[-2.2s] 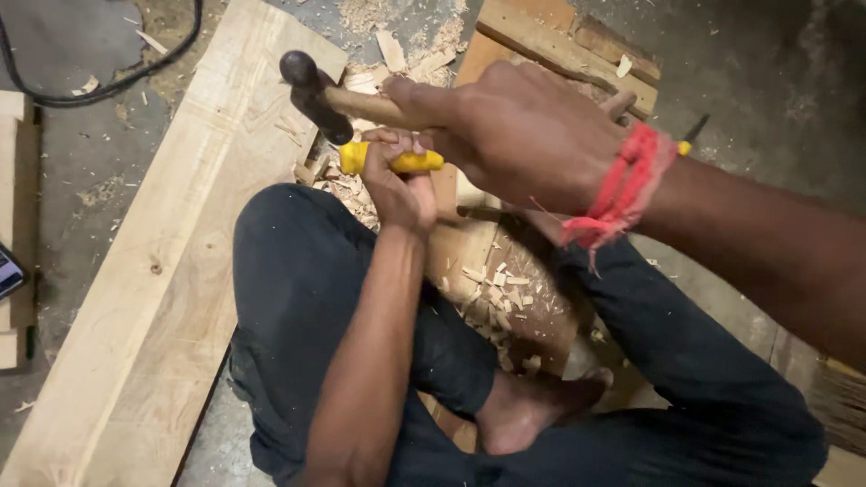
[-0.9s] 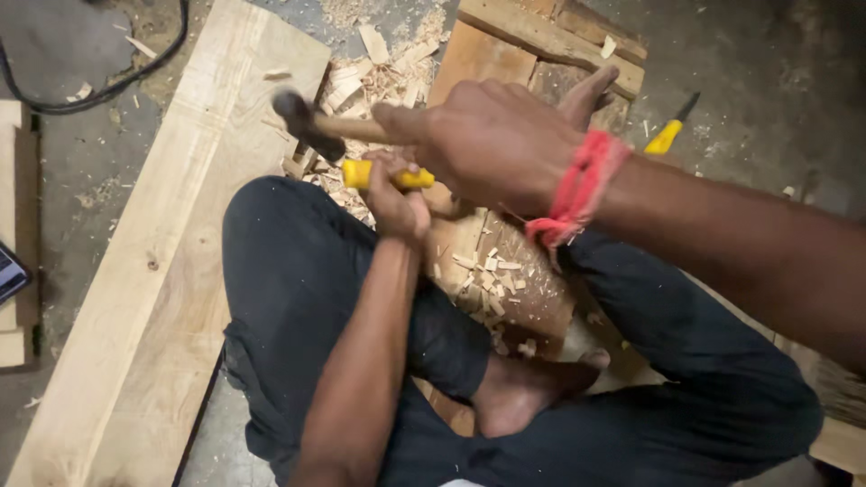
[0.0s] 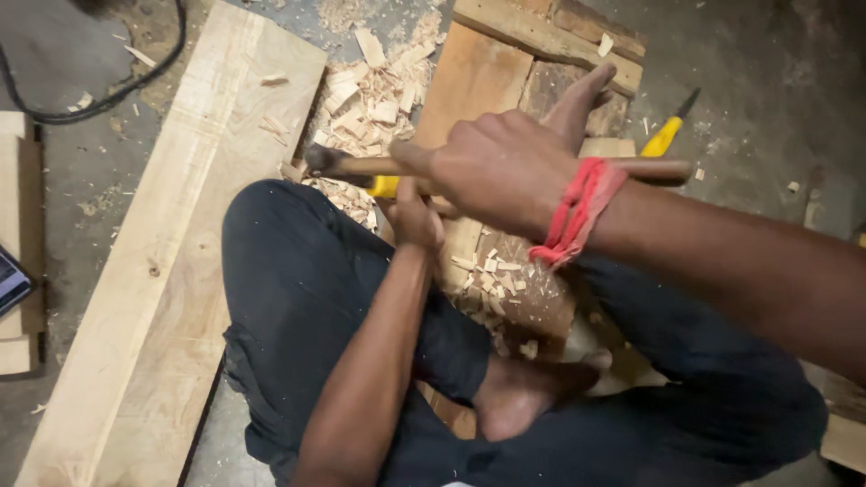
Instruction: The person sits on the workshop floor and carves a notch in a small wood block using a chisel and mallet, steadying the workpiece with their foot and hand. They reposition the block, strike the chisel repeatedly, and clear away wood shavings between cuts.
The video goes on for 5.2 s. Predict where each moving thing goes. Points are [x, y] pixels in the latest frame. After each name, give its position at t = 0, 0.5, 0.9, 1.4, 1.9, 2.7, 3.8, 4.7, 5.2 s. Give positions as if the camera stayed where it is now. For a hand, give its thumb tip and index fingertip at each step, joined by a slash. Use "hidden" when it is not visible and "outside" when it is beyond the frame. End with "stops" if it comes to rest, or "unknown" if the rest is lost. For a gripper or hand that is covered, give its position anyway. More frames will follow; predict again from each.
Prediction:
ball-peen hammer with wooden handle: [426, 166] [596, 137] [620, 185] [533, 155] [494, 356] [485, 348] [486, 339] stops
wide chisel with yellow handle: [409, 189] [439, 112] [467, 130] [477, 143] [410, 152] [424, 130] [510, 267] [545, 220] [473, 140]
small notched wood block with a knot: [555, 169] [555, 169] [555, 169] [555, 169] [555, 169] [555, 169] [555, 169] [566, 91] [563, 95]
left hand: [409, 172]/[394, 162] [484, 99]/[466, 104] [512, 131]/[492, 129] [508, 147]/[495, 141] [457, 182]/[445, 144] [465, 162]/[450, 130] [487, 293]/[498, 203] [510, 113]/[544, 76] [460, 140]/[460, 129]
right hand: [440, 194]/[412, 158] [627, 190]/[623, 126] [652, 237]/[656, 176] [568, 198]/[573, 139] [495, 366]/[494, 342] [473, 344]/[491, 320] [512, 295]/[514, 266] [528, 256]/[547, 234] [449, 166]/[477, 129]

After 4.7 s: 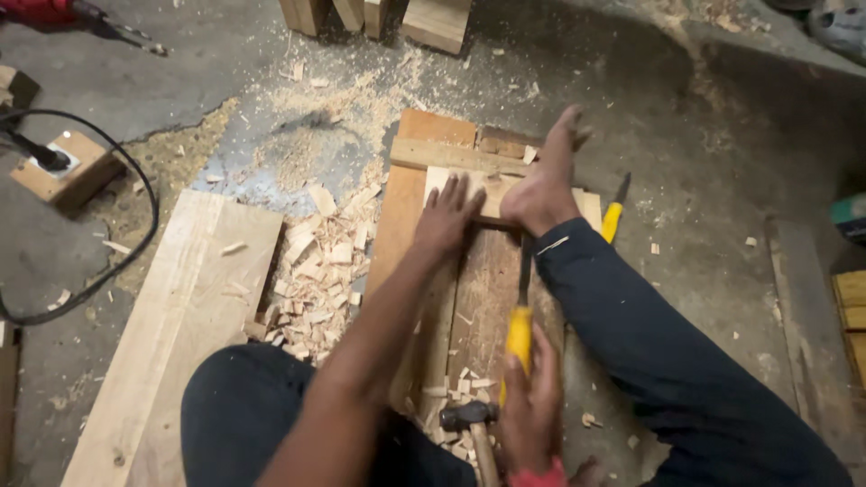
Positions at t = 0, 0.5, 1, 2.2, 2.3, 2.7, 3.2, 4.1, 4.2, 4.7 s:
wide chisel with yellow handle: [521, 318] [429, 241] [417, 238] [417, 231] [417, 229] [416, 235] [420, 219] [422, 226] [424, 215] [422, 226]
left hand: [469, 218]/[492, 182] [427, 251]/[426, 240] [441, 240]/[438, 257] [439, 246]/[426, 267] [439, 245]/[426, 267] [440, 247]/[425, 266] [438, 240]/[423, 265] [439, 240]/[416, 250] [440, 235]/[416, 245] [437, 246]/[415, 257]
right hand: [511, 359]/[527, 331] [420, 278]/[441, 239] [442, 266]/[441, 251] [428, 279]/[445, 246] [427, 277]/[444, 245] [425, 271]/[441, 240] [424, 275]/[441, 239] [427, 263]/[444, 231] [429, 262]/[444, 233] [424, 281]/[443, 247]

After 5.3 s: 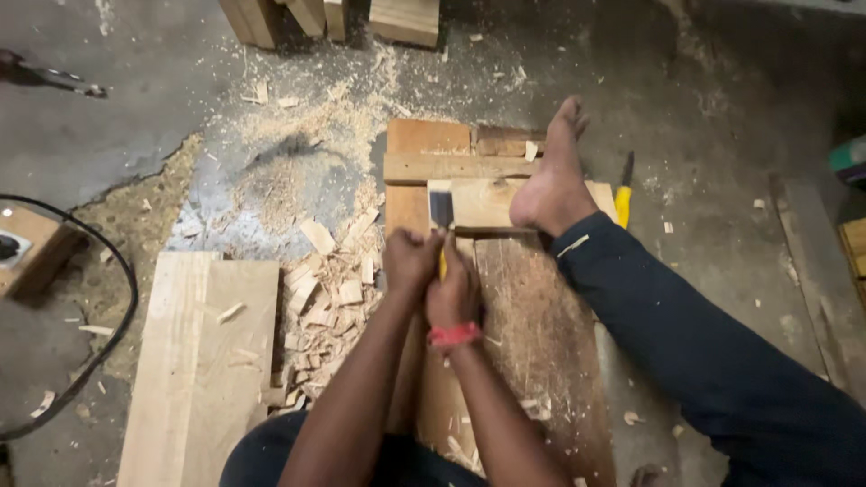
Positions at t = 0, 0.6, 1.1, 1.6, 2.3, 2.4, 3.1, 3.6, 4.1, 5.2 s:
wide chisel with yellow handle: [442, 241] [418, 266] [431, 350] [440, 358] stops
small notched wood block with a knot: [518, 204] [518, 204] [510, 202] [509, 354] [485, 377] [485, 364] [789, 305] hidden hidden hidden
small pale wood block: [405, 19] [405, 19] [405, 19] [405, 19] [405, 19] [405, 19] [405, 19] [405, 19] [405, 19] [370, 86]
left hand: [443, 239]/[420, 252] [416, 240]/[411, 251] [443, 326]/[420, 326] [479, 373]/[461, 332] [469, 376]/[475, 359] [488, 384]/[478, 349] outside/[588, 447] [411, 402]/[399, 378] [321, 191]/[303, 184] [308, 146]/[330, 154]
right hand: [437, 272]/[447, 239] [417, 300]/[426, 261] [455, 236]/[457, 164] [529, 290]/[500, 243] [528, 442]/[500, 396] [536, 431]/[502, 394] [602, 203]/[677, 141] [570, 111]/[621, 99] [517, 159]/[574, 83] [508, 105]/[540, 90]

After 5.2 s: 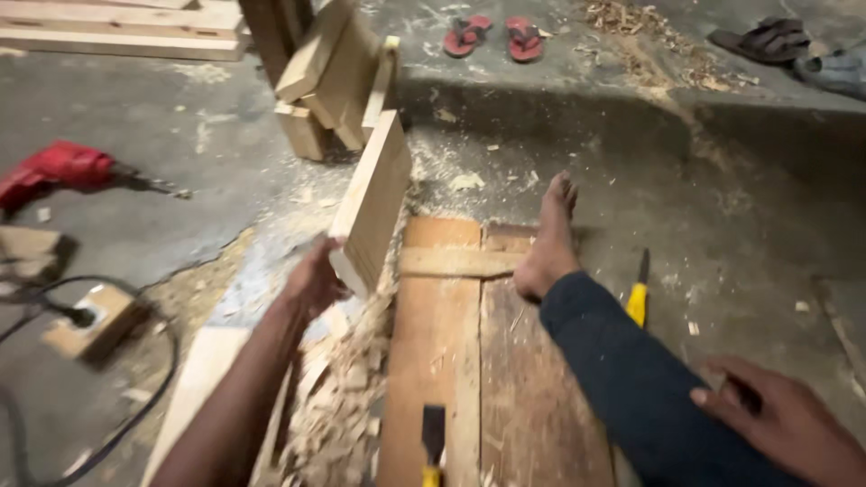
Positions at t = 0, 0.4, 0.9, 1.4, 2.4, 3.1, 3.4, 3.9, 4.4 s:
wide chisel with yellow handle: [432, 457] [432, 457] [431, 465] [376, 437] [377, 431] [413, 457] [421, 461] stops
small pale wood block: [372, 203] [489, 345] [505, 356] [460, 366] [451, 358] [449, 377] [454, 374] [463, 403] [460, 402]
left hand: [340, 237]/[360, 242] [487, 411]/[487, 395] [441, 447]/[413, 425] [378, 392]/[370, 399] [391, 387]/[379, 383] [441, 391]/[423, 371] [450, 402]/[431, 377] [454, 411]/[436, 384] [451, 415]/[435, 388]
right hand: [523, 203]/[557, 189] [511, 409]/[506, 362] [490, 394]/[494, 355] [436, 392]/[445, 354] [431, 375]/[444, 337] [434, 420]/[440, 393] [446, 416]/[443, 390] [460, 420]/[452, 396] [455, 431]/[453, 406]

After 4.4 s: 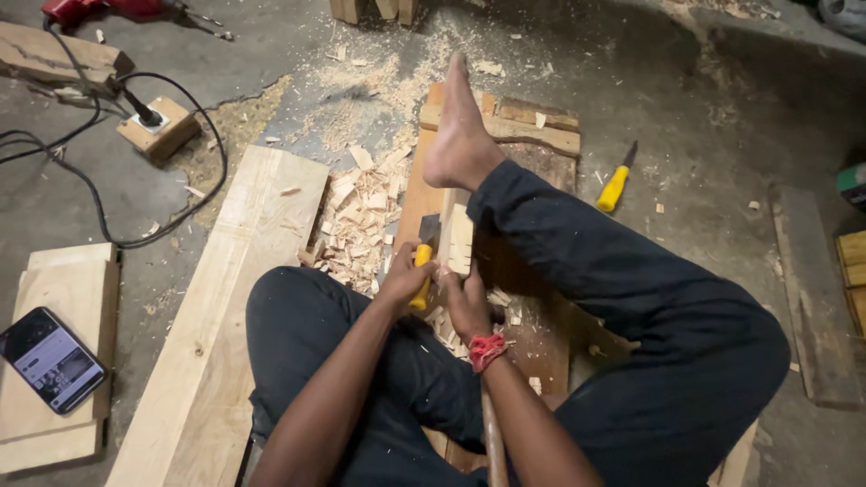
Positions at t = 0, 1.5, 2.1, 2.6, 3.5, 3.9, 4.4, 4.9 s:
ball-peen hammer with wooden handle: [490, 406] [490, 406] [490, 406] [487, 387] [545, 389] [597, 362] [588, 222] [525, 222]
wide chisel with yellow handle: [424, 260] [384, 269] [439, 385] [418, 262] [454, 210] [450, 209] [462, 210] [456, 202]
small pale wood block: [457, 223] [457, 227] [453, 267] stops
left hand: [445, 255]/[434, 238] [392, 283]/[377, 249] [410, 374]/[426, 354] [472, 274]/[451, 267] [490, 214]/[469, 214] [484, 211]/[465, 211] [495, 215]/[477, 213] [490, 229]/[493, 210]
right hand: [446, 269]/[446, 255] [432, 269]/[451, 252] [459, 357]/[441, 340] [465, 337]/[492, 286] [525, 359]/[532, 322] [579, 357]/[565, 325] [586, 249]/[595, 173] [549, 265]/[519, 185]

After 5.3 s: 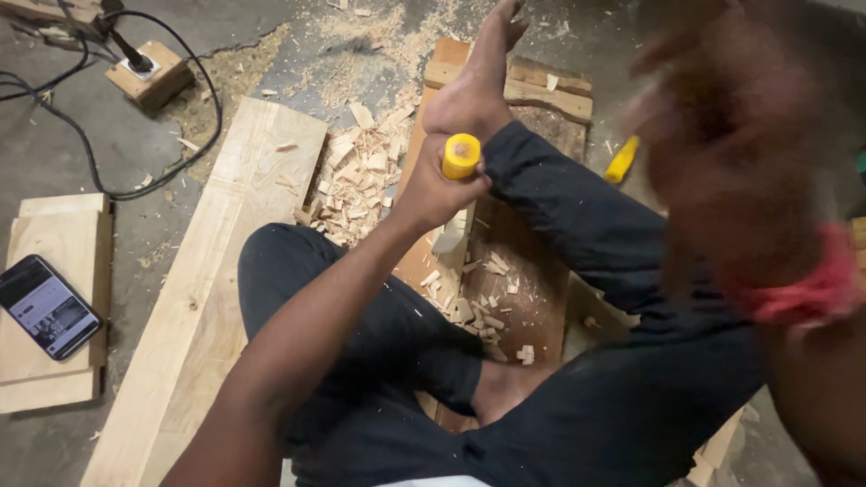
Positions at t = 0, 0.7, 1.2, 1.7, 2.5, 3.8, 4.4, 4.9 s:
ball-peen hammer with wooden handle: [577, 175] [697, 148] [752, 110] [725, 143] [509, 196] [695, 189] [610, 158] [549, 227]
wide chisel with yellow handle: [459, 168] [465, 176] [460, 179] [455, 184] [450, 182] [464, 192] [465, 199] [441, 189]
left hand: [490, 182]/[479, 172] [490, 191]/[481, 186] [485, 194]/[476, 186] [487, 196]/[475, 191] [476, 202]/[476, 191] [488, 206]/[477, 196] [485, 212]/[475, 204] [468, 187]/[458, 191]
right hand: [626, 157]/[633, 113] [643, 105]/[686, 41] [681, 66]/[680, 51] [641, 111]/[637, 90] [524, 237]/[528, 213] [641, 177]/[647, 146] [575, 204]/[583, 190] [549, 266]/[555, 250]

